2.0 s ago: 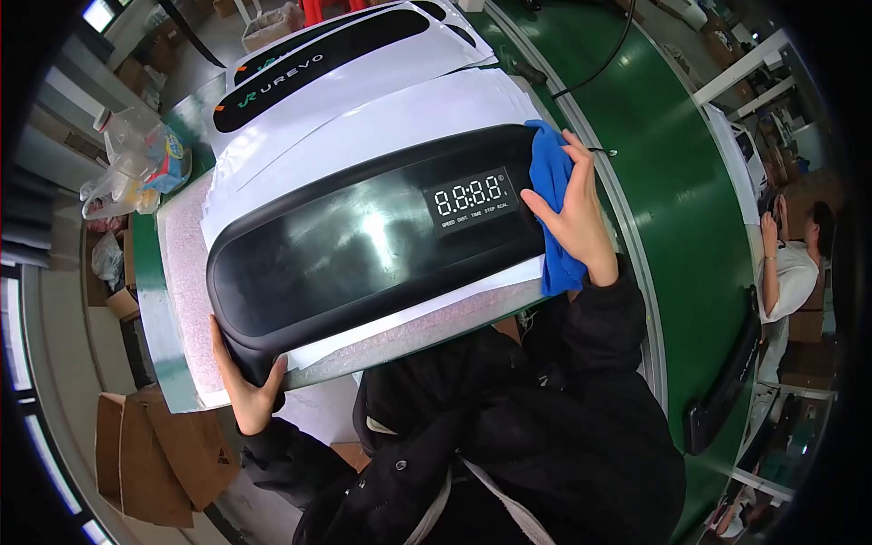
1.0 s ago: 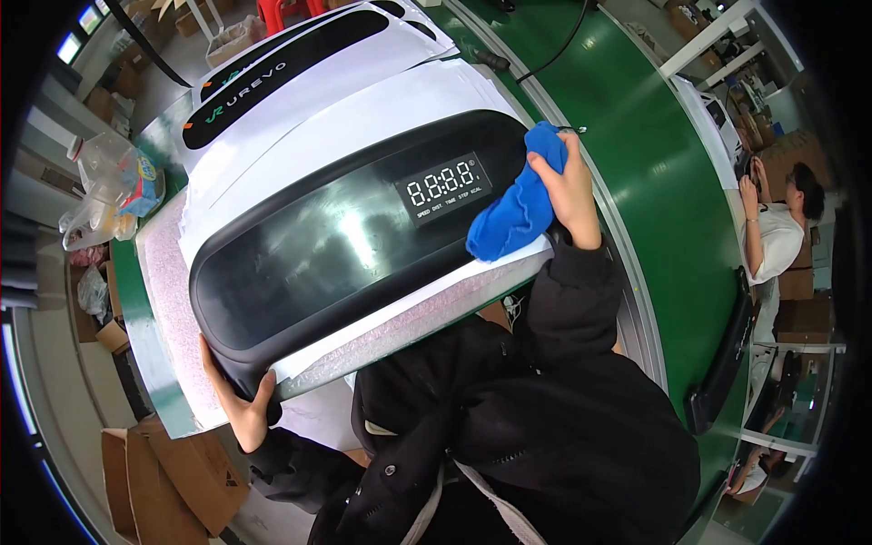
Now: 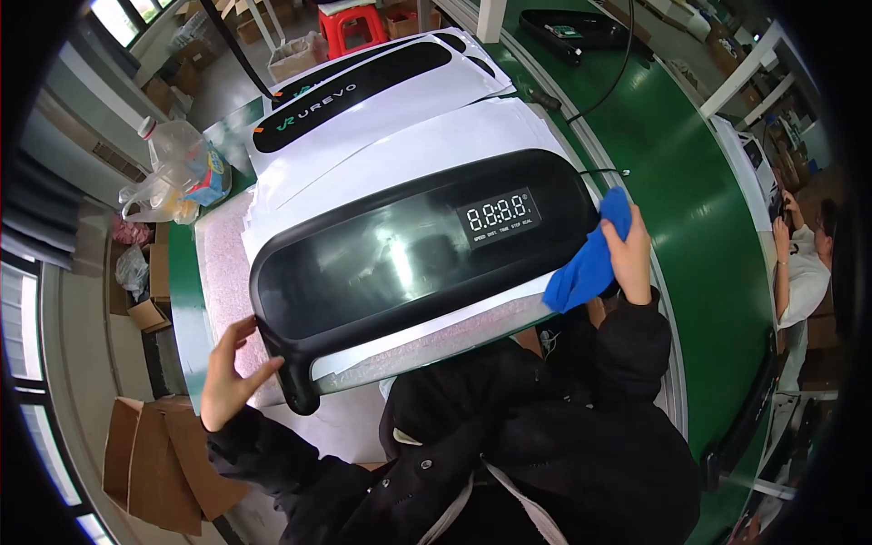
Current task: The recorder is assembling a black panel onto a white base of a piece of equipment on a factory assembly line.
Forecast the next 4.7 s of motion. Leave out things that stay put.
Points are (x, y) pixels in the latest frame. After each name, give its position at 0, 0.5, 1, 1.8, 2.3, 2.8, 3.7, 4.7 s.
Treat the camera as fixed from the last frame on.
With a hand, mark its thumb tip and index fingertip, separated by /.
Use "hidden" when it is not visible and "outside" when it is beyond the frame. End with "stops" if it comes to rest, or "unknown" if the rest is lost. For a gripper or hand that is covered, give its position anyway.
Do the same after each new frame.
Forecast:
blue cloth: (589, 259) (611, 216) (607, 214) (600, 211) (600, 211) (600, 211) (600, 211) hidden
black UREVO panel: (352, 93) (354, 93) (333, 65) hidden hidden (567, 146) (425, 317) (441, 305)
white backing sheet: (375, 125) (378, 121) (329, 114) (360, 86) (360, 138) (271, 236) stops
left hand: (276, 365)/(253, 315) (274, 155)/(256, 163) (264, 100)/(275, 89) (274, 140)/(274, 134) (258, 166)/(251, 166) (509, 394)/(493, 378) (221, 397)/(217, 394) (269, 328)/(267, 346)
right hand: (605, 224)/(619, 201) (599, 211)/(607, 175) (396, 112)/(387, 89) unknown

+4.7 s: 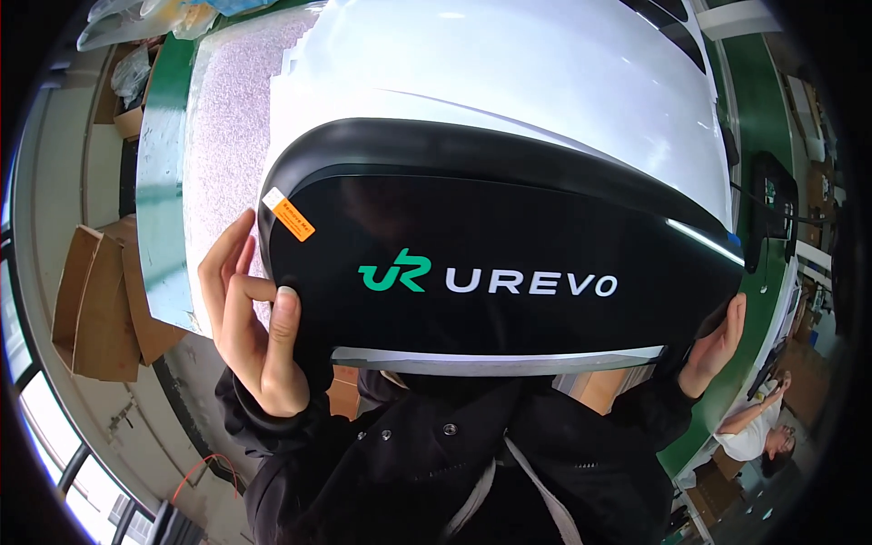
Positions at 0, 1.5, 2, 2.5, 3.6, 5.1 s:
black UREVO panel: (504, 266) (488, 290) (458, 257) (459, 257) (495, 282) (600, 284)
left hand: (287, 287)/(277, 303) (280, 284)/(280, 312) (289, 276)/(284, 307) (289, 278)/(285, 309) (298, 280)/(284, 303) (201, 260)/(216, 224)

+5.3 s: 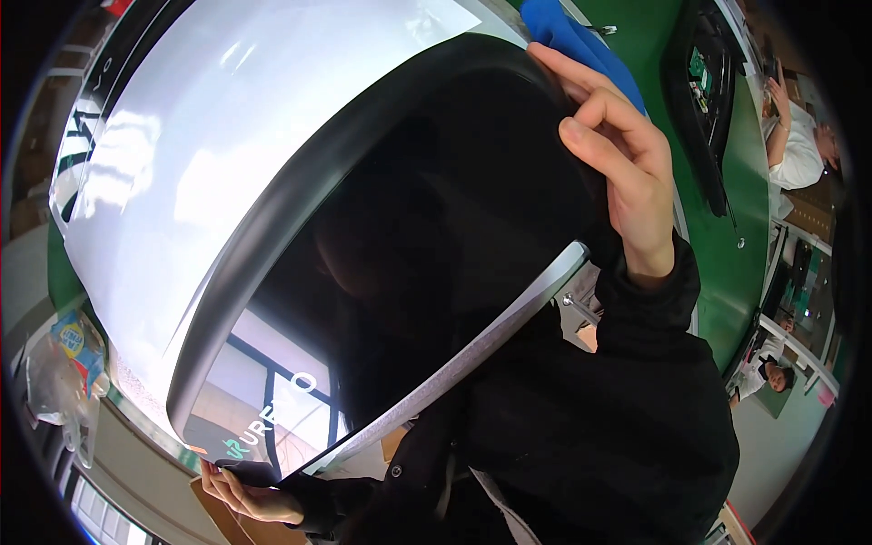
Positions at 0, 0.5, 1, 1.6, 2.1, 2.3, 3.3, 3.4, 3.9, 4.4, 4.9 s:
black UREVO panel: (395, 272) (387, 254) (375, 232) (365, 211) (367, 241) (332, 281) (327, 289) (331, 287) (309, 296) (294, 317) (298, 307)
left hand: (220, 480)/(207, 461) (219, 481)/(206, 461) (216, 480)/(203, 461) (216, 476)/(207, 456) (209, 471)/(197, 451) (207, 457)/(201, 435) (214, 450)/(222, 441) (212, 449)/(219, 438) (219, 448)/(238, 456) (223, 449)/(236, 451) (222, 448)/(228, 445)
right hand: (572, 128)/(578, 148) (549, 112)/(566, 132) (529, 96)/(555, 114) (499, 84)/(530, 86) (530, 172)/(550, 95) (499, 234)/(498, 34) (305, 477)/(221, 418) (317, 493)/(234, 445) (306, 415)/(201, 300) (282, 478)/(195, 428) unknown

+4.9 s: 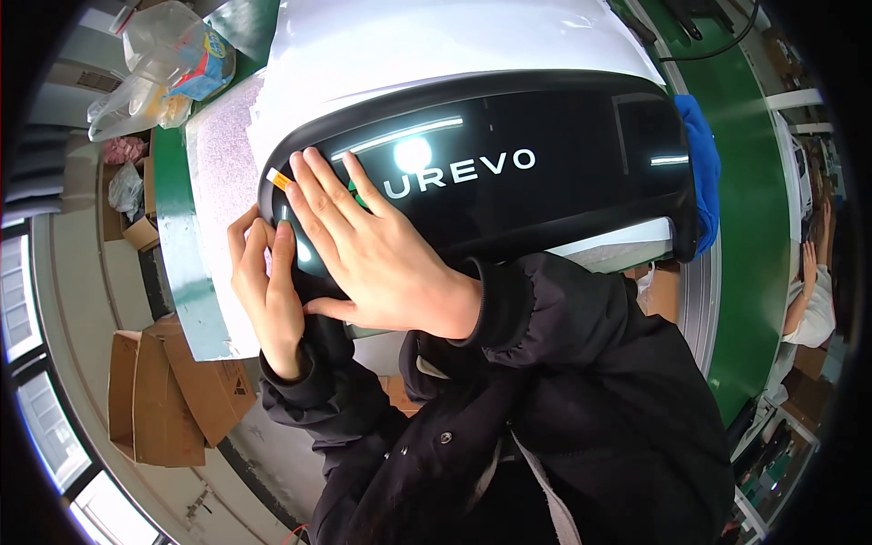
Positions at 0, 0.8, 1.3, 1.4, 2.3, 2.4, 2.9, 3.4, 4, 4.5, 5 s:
black console with digital display: (477, 174) (477, 174) (486, 158) (484, 160) (814, 192) (835, 268) (769, 370) (766, 356) (761, 411) stops
black UREVO panel: (477, 169) (492, 161) (520, 155) (517, 157) (827, 207) hidden (778, 366) (773, 351) (767, 410) stops
white backing sheet: (436, 27) (436, 27) (436, 27) (436, 27) (436, 27) (436, 27) (436, 27) (478, 47) (517, 132) (527, 141) (527, 141)
black console with digital display: (688, 16) (688, 16) (688, 16) (688, 16) (688, 16) (688, 16) (688, 16) (688, 16) (688, 16) (740, 82) (837, 249)
left hand: (280, 230)/(281, 239) (219, 257)/(234, 216) (305, 204)/(279, 161) (293, 186)/(263, 148) unknown

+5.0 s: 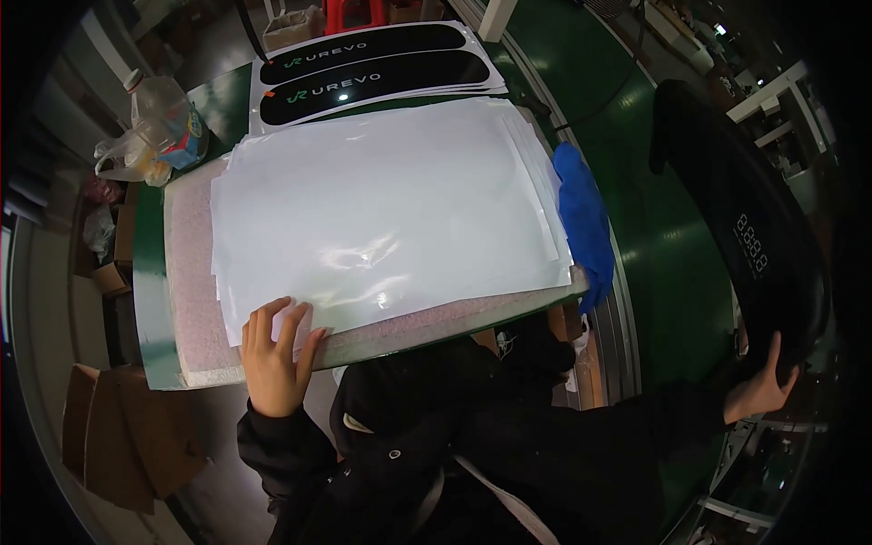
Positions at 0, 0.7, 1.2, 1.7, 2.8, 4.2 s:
blue cloth: (583, 221) (583, 221) (583, 221) (583, 221) (504, 209) (295, 294)
black console with digital display: (747, 225) (481, 167) (387, 233) (378, 249) (364, 261) (385, 258)
left hand: (312, 336)/(294, 316) (90, 271)/(109, 220) (178, 343)/(189, 336) (201, 338)/(211, 344) (269, 367)/(200, 306) (257, 373)/(206, 326)
right hand: (779, 333)/(789, 336) (730, 343)/(724, 293) (571, 179)/(548, 178) (582, 233)/(609, 212) (519, 218)/(530, 179) (255, 349)/(230, 304)

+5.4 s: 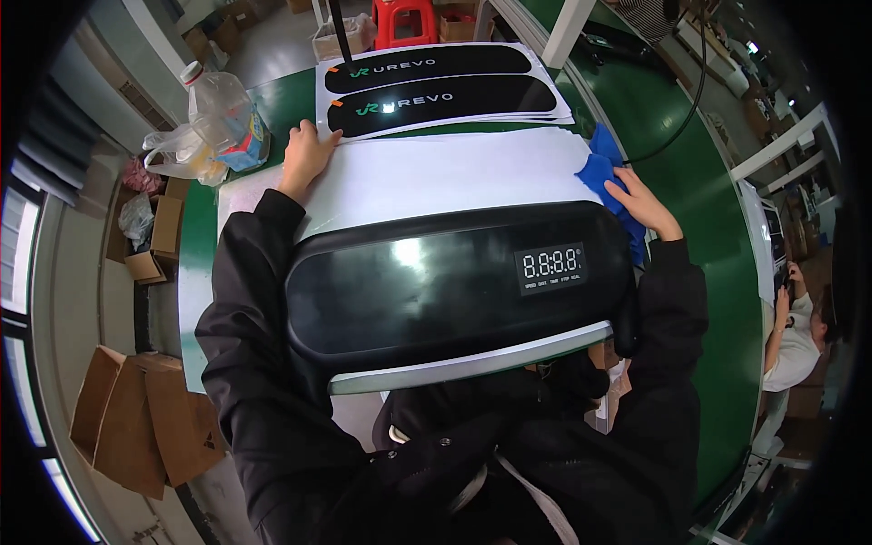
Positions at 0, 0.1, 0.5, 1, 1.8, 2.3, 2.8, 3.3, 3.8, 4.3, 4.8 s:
black UREVO panel: (439, 102) (438, 101) (418, 101) (438, 86) (683, 124) (789, 158) (646, 168) (578, 291) (492, 315) (461, 288) (484, 322)
white backing sheet: (436, 82) (433, 81) (416, 85) (405, 90) (450, 124) (434, 134) stops
left hand: (337, 135)/(314, 133) (332, 131)/(311, 131) (321, 104)/(328, 106) (368, 114)/(378, 110) (307, 149)/(321, 129) (290, 165)/(301, 151) (609, 383)/(658, 291) (184, 344)/(185, 310) (216, 334)/(219, 330) (293, 309)/(288, 322) (312, 357)/(312, 373)
right hand: (614, 177)/(615, 164) (618, 175)/(617, 166) (487, 125)/(488, 116) (431, 96)/(439, 88) (778, 161)/(772, 156) unknown

